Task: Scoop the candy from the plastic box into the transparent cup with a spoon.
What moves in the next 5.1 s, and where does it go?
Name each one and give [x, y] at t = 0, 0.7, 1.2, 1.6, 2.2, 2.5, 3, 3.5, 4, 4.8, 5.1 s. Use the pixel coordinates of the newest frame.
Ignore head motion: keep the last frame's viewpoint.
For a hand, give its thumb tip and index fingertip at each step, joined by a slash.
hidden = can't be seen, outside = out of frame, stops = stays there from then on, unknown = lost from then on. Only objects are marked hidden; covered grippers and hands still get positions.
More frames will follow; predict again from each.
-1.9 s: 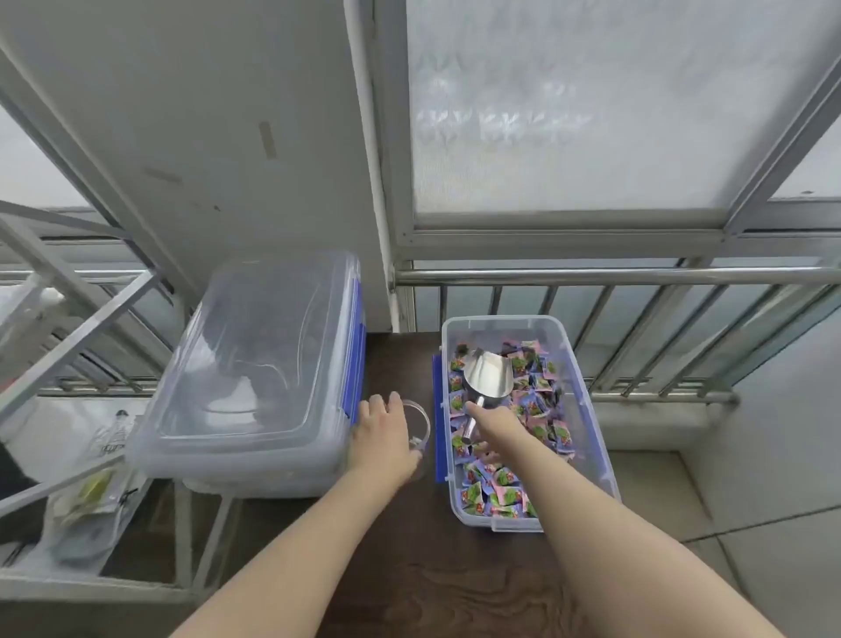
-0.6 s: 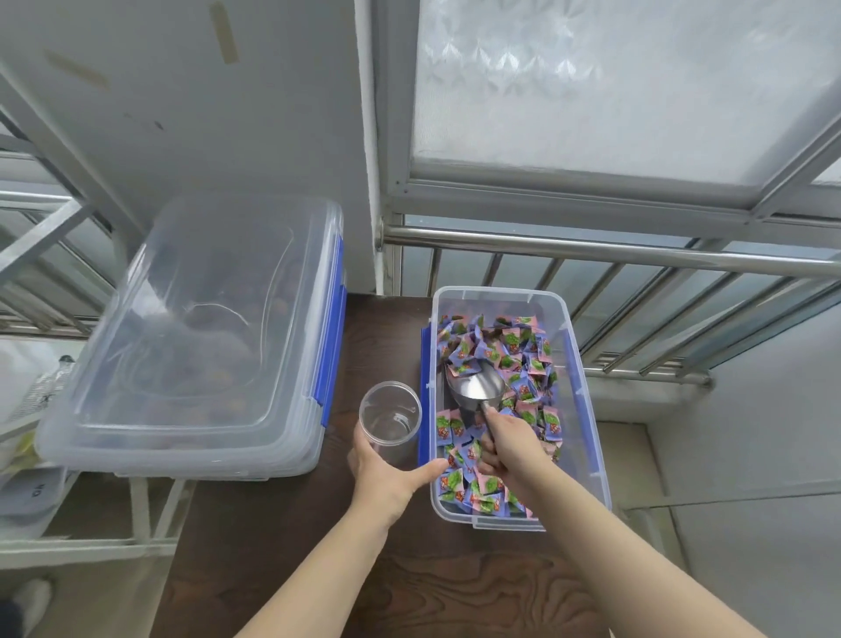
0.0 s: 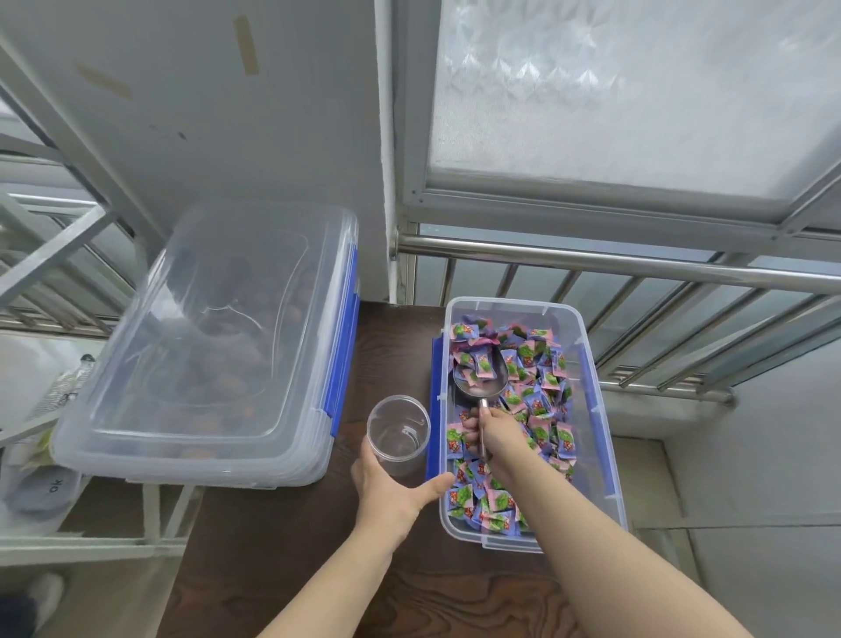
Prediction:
metal scoop: [480, 379] [525, 412] [532, 416] [499, 419] [454, 437] [447, 435] [533, 474] [533, 466] [528, 390] [539, 401] [540, 404]
left hand: [453, 472]/[369, 425] [424, 453]/[382, 399] [423, 451]/[382, 397] [424, 451]/[388, 394] [424, 459]/[390, 398] [424, 460]/[390, 397] [433, 454]/[389, 431] [451, 470]/[439, 435] [449, 469]/[438, 434] [411, 463]/[353, 416] [423, 450]/[379, 395]
right hand: [484, 412]/[468, 418] [537, 454]/[525, 473] [547, 458]/[534, 480] [533, 469]/[529, 496] [490, 434]/[529, 471] [485, 425]/[524, 454] [553, 484]/[559, 521] [551, 486]/[550, 504] [527, 412]/[518, 432] [540, 437]/[531, 450] [551, 442]/[546, 458]

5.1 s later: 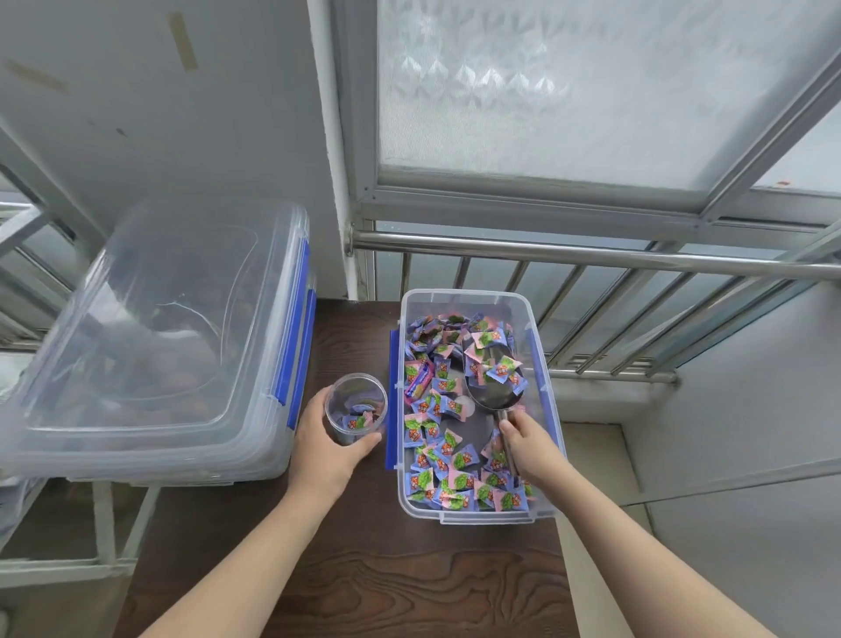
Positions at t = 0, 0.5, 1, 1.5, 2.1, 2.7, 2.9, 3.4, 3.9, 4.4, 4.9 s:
metal scoop: [493, 385] [473, 396] [418, 414] [397, 399] [491, 457] [499, 395] [494, 375] [490, 363] [500, 387] [498, 386] [479, 395]
left hand: [381, 435]/[336, 385] [384, 431]/[351, 382] [389, 431]/[361, 382] [382, 437]/[349, 383] [378, 444]/[353, 443] [410, 460]/[399, 422] [409, 461]/[396, 422] [411, 459]/[395, 419] [356, 475]/[331, 442] [379, 436]/[335, 385] [385, 423]/[348, 373]
right hand: [504, 420]/[500, 436] [497, 433]/[501, 451] [459, 419]/[475, 442] [419, 378]/[460, 387] [504, 467]/[508, 514] [502, 419]/[495, 443] [495, 391]/[484, 405] [488, 384]/[481, 394] [495, 414]/[484, 428] [498, 413]/[486, 427] [501, 431]/[501, 448]

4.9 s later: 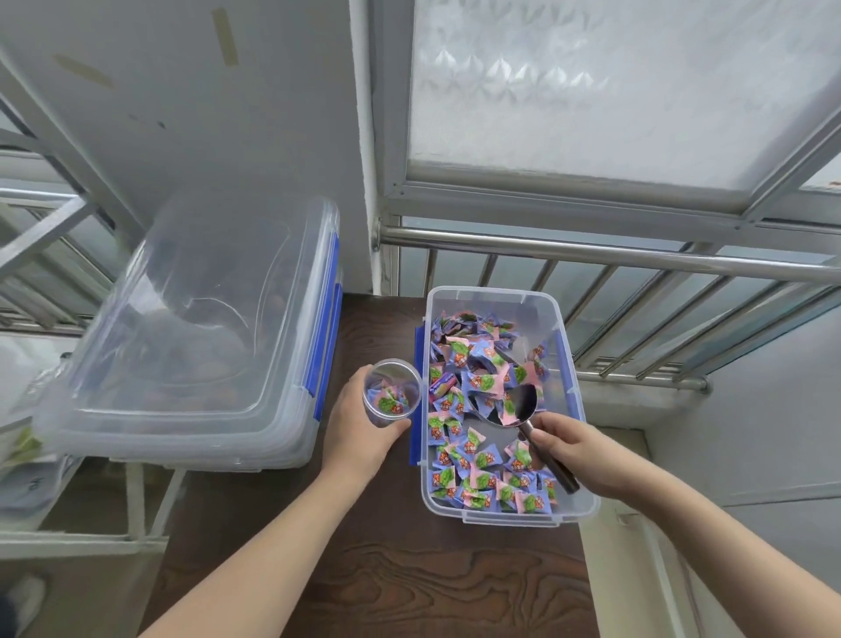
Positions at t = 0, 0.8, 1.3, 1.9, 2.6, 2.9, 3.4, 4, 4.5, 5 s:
metal scoop: [506, 395] [438, 396] [428, 387] [437, 369] [519, 432] [533, 439] [507, 362] [498, 365] [506, 386] [477, 402]
left hand: [410, 419]/[375, 367] [415, 419]/[386, 370] [409, 422]/[381, 367] [411, 420]/[378, 363] [407, 433]/[383, 431] [445, 446]/[434, 410] [441, 445]/[429, 402] [443, 445]/[432, 401] [392, 432]/[337, 386] [412, 417]/[387, 370]
right hand: [528, 432]/[527, 449] [474, 401]/[504, 424] [462, 376]/[481, 387] [470, 353]/[508, 365] [530, 457]/[537, 501] [545, 455]/[559, 481] [518, 374]/[522, 398] [494, 393]/[490, 406] [514, 417]/[509, 439] [506, 439]/[515, 461]

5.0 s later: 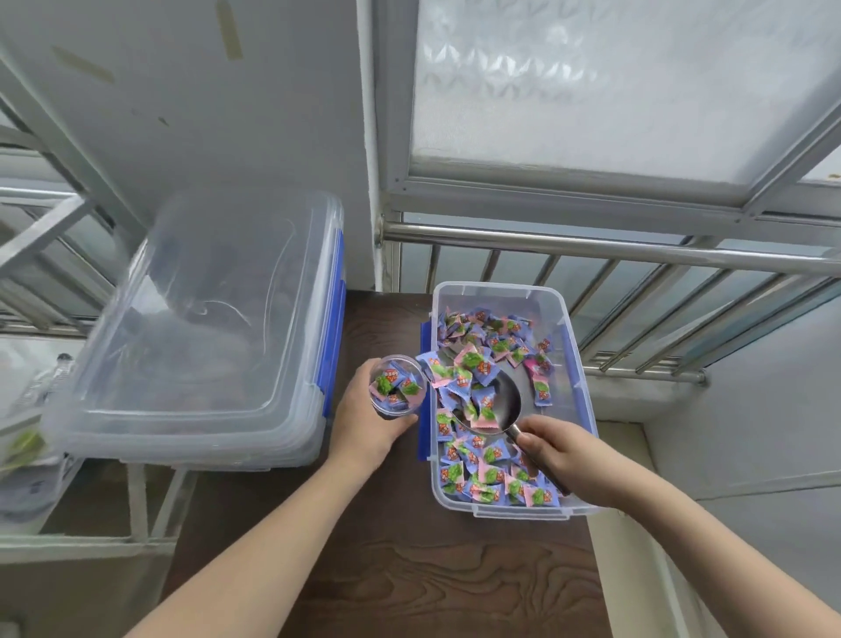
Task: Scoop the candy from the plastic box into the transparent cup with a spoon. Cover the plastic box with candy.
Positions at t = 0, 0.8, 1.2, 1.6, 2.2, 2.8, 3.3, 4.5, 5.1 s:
transparent plastic cup: [397, 387] [405, 394] [402, 391] [396, 389] [388, 388] [388, 392] [386, 397] [387, 406] [387, 406]
metal scoop: [486, 397] [440, 373] [437, 367] [459, 362] [432, 373] [461, 357] [516, 383] [525, 388] [525, 388]
clear plastic box lid: [205, 320] [205, 320] [205, 320] [205, 320] [205, 320] [205, 320] [205, 320] [232, 309] [266, 307]
left hand: [420, 413]/[395, 367] [419, 423]/[387, 366] [418, 417]/[391, 365] [417, 416]/[387, 365] [410, 418]/[376, 367] [411, 419]/[377, 369] [414, 430]/[380, 376] [153, 289]/[105, 289] [196, 278]/[168, 310]
right hand: [516, 434]/[525, 455] [455, 353]/[483, 367] [447, 352]/[483, 358] [482, 347]/[528, 358] [453, 362]/[499, 378] [491, 379]/[514, 420] [523, 430]/[514, 430] [244, 313]/[315, 262] [313, 290]/[384, 247]

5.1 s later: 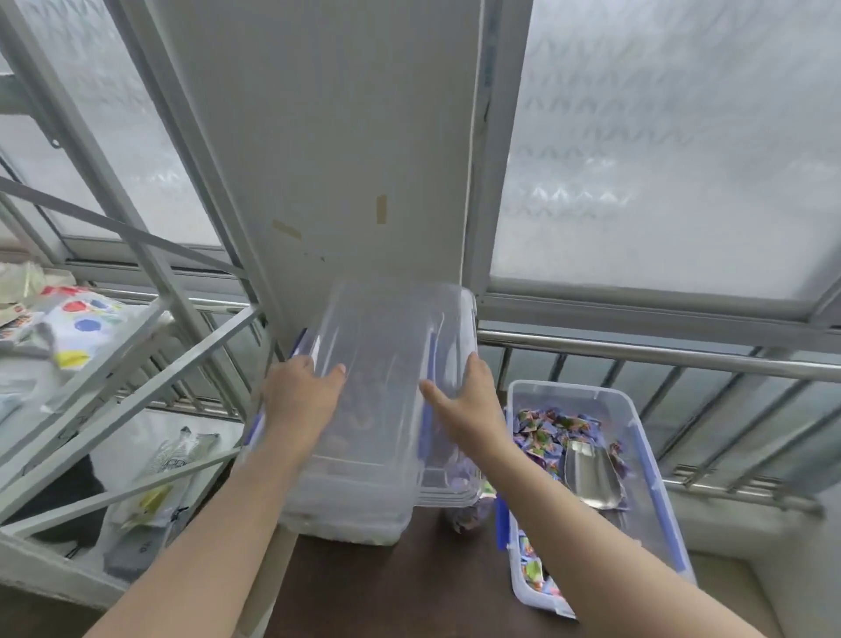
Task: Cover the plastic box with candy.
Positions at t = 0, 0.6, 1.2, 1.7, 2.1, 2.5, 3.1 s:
clear plastic box lid: [381, 392] [590, 482] [582, 492] [587, 506] stops
left hand: [343, 367]/[321, 390] [549, 485]/[514, 453] [534, 499]/[511, 466] [539, 509]/[515, 478] [557, 528]/[497, 516] [552, 527]/[514, 498] [545, 523]/[505, 495]
right hand: [423, 379]/[474, 349] [663, 480]/[678, 456] [652, 485]/[657, 463] [662, 507]/[666, 478] [661, 502]/[687, 510] [662, 505]/[677, 496] [664, 506]/[672, 501]

